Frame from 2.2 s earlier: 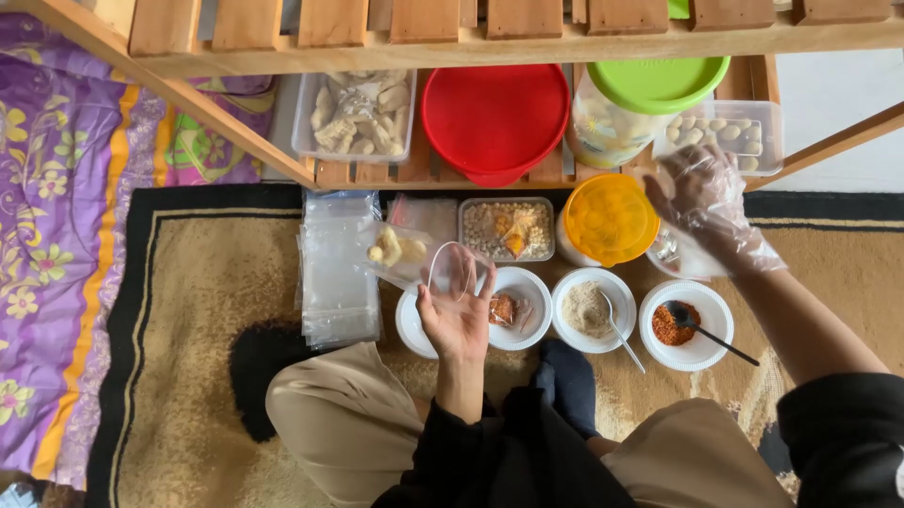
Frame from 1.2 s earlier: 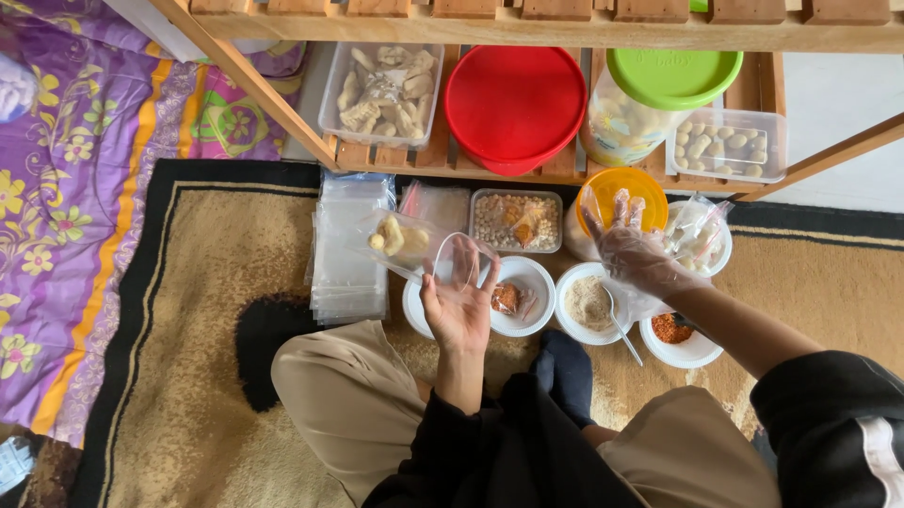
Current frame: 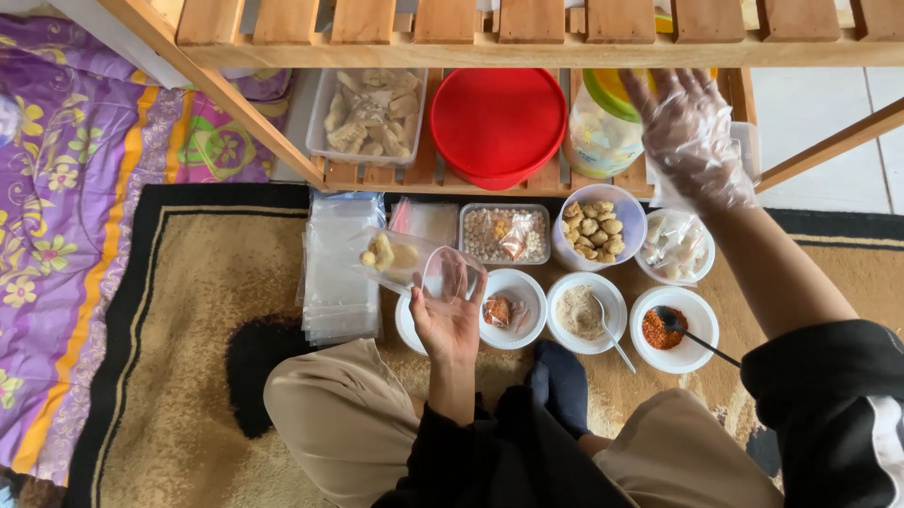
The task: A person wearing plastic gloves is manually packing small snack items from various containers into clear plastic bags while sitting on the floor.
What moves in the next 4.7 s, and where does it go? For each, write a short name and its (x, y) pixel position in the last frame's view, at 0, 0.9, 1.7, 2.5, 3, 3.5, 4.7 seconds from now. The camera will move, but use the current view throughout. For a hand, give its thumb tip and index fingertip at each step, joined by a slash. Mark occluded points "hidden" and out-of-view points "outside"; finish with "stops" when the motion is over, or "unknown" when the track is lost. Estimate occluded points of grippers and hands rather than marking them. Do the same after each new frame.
clear plastic bag of snacks: (415, 264) (421, 262) (425, 254) (438, 243) (492, 253) (504, 269) (469, 266)
handful of round golden snacks: hidden hidden hidden hidden (481, 250) (483, 272) (439, 256)
left hand: (417, 289)/(419, 280) (418, 284)/(422, 273) (428, 279)/(433, 272) (475, 264)/(480, 240) (559, 307)/(529, 257) (445, 275)/(446, 241) (461, 293)/(493, 261)
right hand: (618, 89)/(634, 57) (601, 230)/(602, 229) (599, 220)/(599, 221) (512, 280)/(503, 269) (478, 277)/(471, 266) (490, 292)/(491, 282) (493, 309)/(463, 279)

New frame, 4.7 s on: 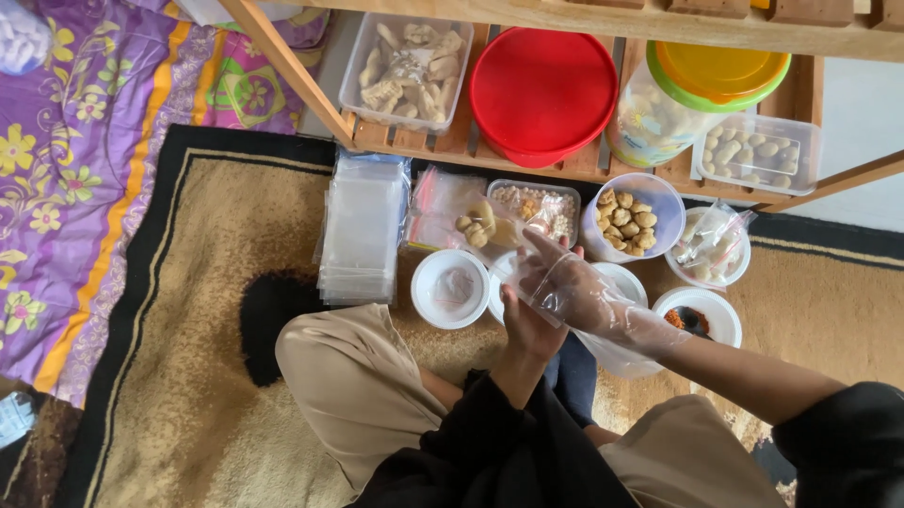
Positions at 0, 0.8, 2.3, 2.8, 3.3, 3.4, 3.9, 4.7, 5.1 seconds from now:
clear plastic bag of snacks: (506, 248) (465, 230) (540, 247) (541, 252) (542, 260) (531, 259) (486, 256) (431, 266) (429, 267)
round orange lid: (720, 63) (720, 63) (720, 63) (720, 63) (720, 63) (720, 63) (720, 63) (644, 197) (635, 206)
handful of round golden snacks: (476, 234) (432, 223) hidden hidden hidden hidden hidden hidden hidden
handful of round golden snacks: hidden (602, 225) (546, 258) (505, 246) (503, 247) (494, 248) hidden hidden hidden
left hand: (495, 276)/(532, 246) (471, 250)/(477, 226) (593, 306)/(578, 253) (481, 245)/(495, 207) (472, 245)/(494, 199) (466, 239)/(490, 204) (422, 247)/(446, 234) (373, 258)/(407, 238) (374, 254)/(409, 237)
right hand: (525, 296)/(497, 261) (591, 203)/(608, 209) (554, 281)/(548, 263) (537, 278)/(525, 258) (531, 281)/(505, 270) (537, 287)/(498, 273) (659, 170)/(660, 108) (622, 231)/(627, 233) (608, 246)/(595, 209)

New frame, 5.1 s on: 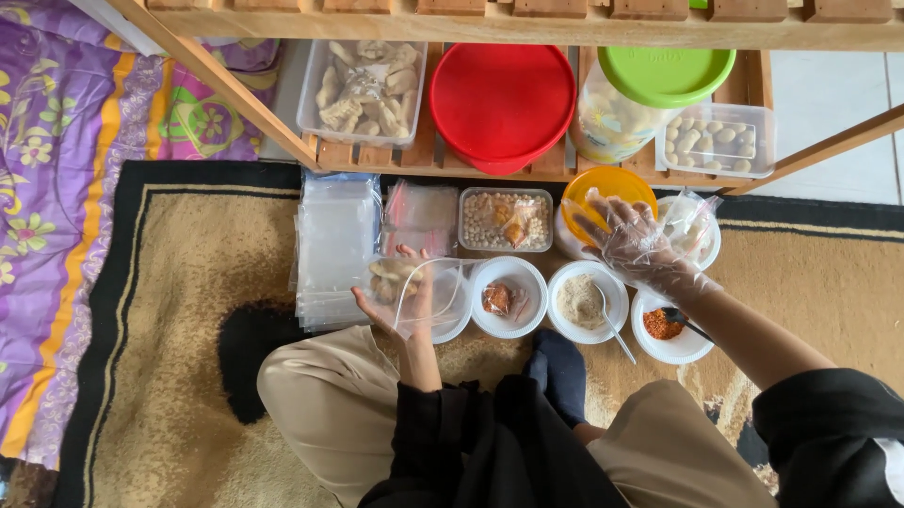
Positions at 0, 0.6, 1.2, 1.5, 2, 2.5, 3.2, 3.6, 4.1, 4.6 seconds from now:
clear plastic bag of snacks: (410, 286) (410, 288) (421, 286) (424, 286) (432, 286) (429, 288) (425, 289) (430, 288) (426, 290) (458, 257)
small packet of white balls: (689, 226) (689, 226) (689, 226) (689, 226) (685, 228) (691, 224) (633, 202) (624, 207) (618, 202) (560, 264)
left hand: (352, 281)/(386, 258) (349, 283)/(381, 262) (364, 281)/(393, 263) (367, 281)/(400, 264) (375, 277)/(407, 263) (370, 282)/(394, 261) (367, 280)/(398, 263) (370, 278)/(401, 264) (370, 280)/(400, 261) (395, 251)/(421, 237)
right hand: (586, 247)/(570, 212) (583, 280)/(584, 227) (601, 262)/(606, 214) (701, 235)/(734, 221) (705, 236)/(703, 236) (758, 218)/(737, 214) (638, 181)/(640, 176) (633, 202)/(620, 199) (602, 223)/(603, 209) (581, 255)/(567, 212)

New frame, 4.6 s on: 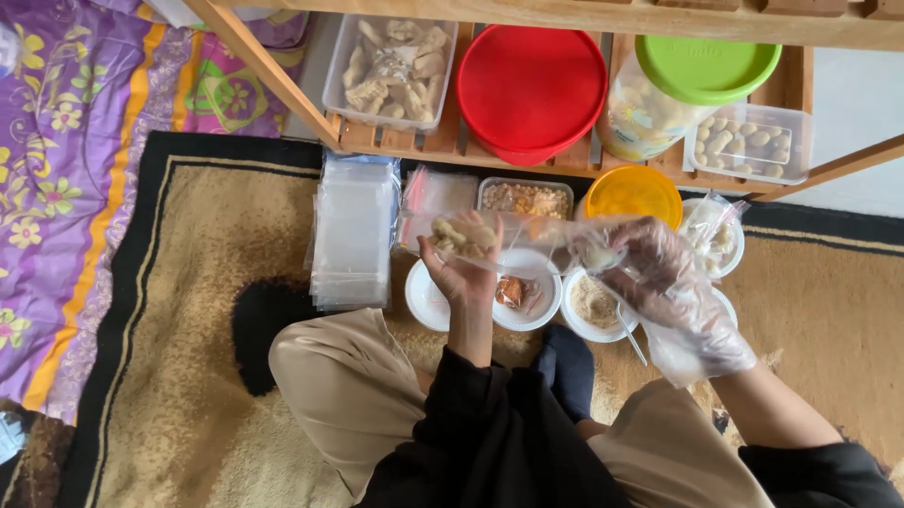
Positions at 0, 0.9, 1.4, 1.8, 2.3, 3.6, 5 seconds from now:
clear plastic bag of snacks: (483, 243) (551, 255) (564, 267) (566, 272) (571, 279) (581, 274) (558, 264)
small packet of white balls: (593, 254) (570, 259) (589, 272) (593, 274) (578, 286) (578, 272) (551, 248)
left hand: (421, 232)/(447, 221) (478, 221)/(486, 237) (501, 260)/(492, 227) (518, 282)/(509, 235) (521, 288)/(511, 229) (513, 290)/(501, 226) (494, 278)/(525, 220)
right hand: (615, 246)/(604, 202) (591, 267)/(566, 233) (611, 289)/(563, 237) (619, 282)/(584, 262) (608, 278)/(568, 240) (599, 303)/(597, 277) (598, 283)/(581, 270)

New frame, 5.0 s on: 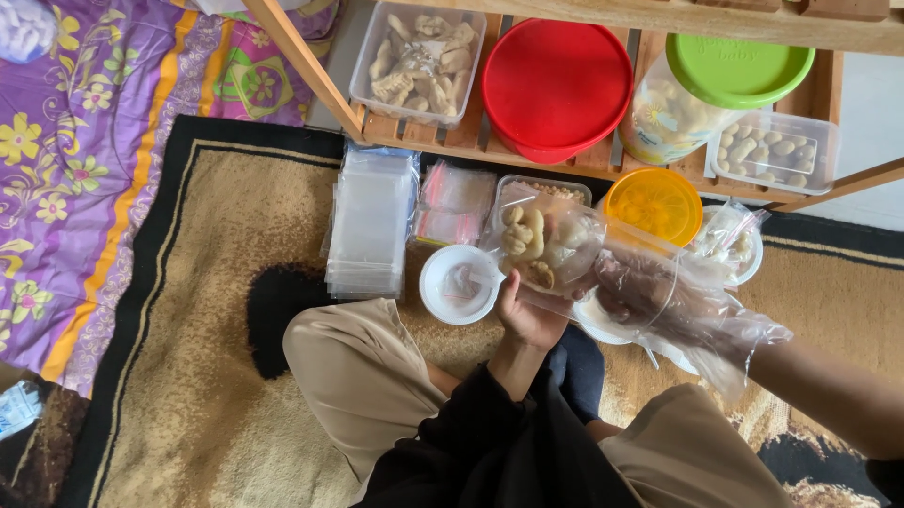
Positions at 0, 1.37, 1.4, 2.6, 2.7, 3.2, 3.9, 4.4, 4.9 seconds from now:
clear plastic bag of snacks: (572, 257) (566, 253) (566, 255) (470, 238) (454, 250) (406, 252) (407, 247) (417, 239) (467, 258)
small packet of orange crackers: (550, 203) (550, 203) (550, 203) (550, 203) (550, 203) (537, 203) (525, 203) (507, 231) (517, 282)
left hand: (509, 267)/(541, 213) (463, 285)/(494, 197) (464, 283)/(494, 197) (444, 282)/(485, 220) (423, 278)/(462, 228) (386, 272)/(416, 227) (394, 271)/(420, 226) (408, 257)/(425, 232) (489, 307)/(525, 251)
right hand: (612, 278)/(594, 265) (628, 269)/(581, 251) (619, 280)/(580, 258) (503, 291)/(502, 232) (485, 293)/(484, 252) (528, 215)/(535, 182) (506, 199)/(503, 185) (514, 231)/(523, 228) (525, 275)/(512, 256)

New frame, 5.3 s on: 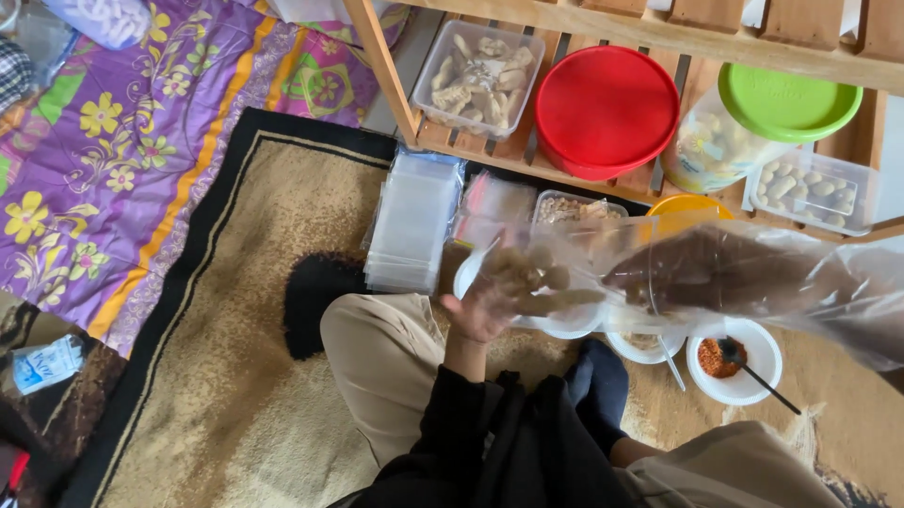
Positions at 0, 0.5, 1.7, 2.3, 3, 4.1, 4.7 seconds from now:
clear plastic bag of snacks: (565, 275) (583, 299) (590, 288) (476, 245) (472, 233) (544, 266) (552, 266)
small packet of orange crackers: (593, 271) (585, 292) (568, 275) (457, 246) (457, 231) (523, 264) (528, 266)
small packet of nuts and red seasoning: hidden (588, 224) (588, 224) (584, 229) (589, 220) (591, 238) (582, 245)
left hand: (450, 303)/(519, 256) (521, 298)/(519, 251) (530, 298)/(522, 261) (428, 266)/(420, 240) (428, 256)/(422, 231) (485, 288)/(473, 251) (497, 293)/(480, 256)
right hand: (647, 301)/(608, 292) (635, 305)/(621, 314) (661, 291)/(595, 273) (598, 223)/(589, 222) (606, 209)/(620, 207) (635, 224)/(632, 227) (635, 245)/(643, 233)

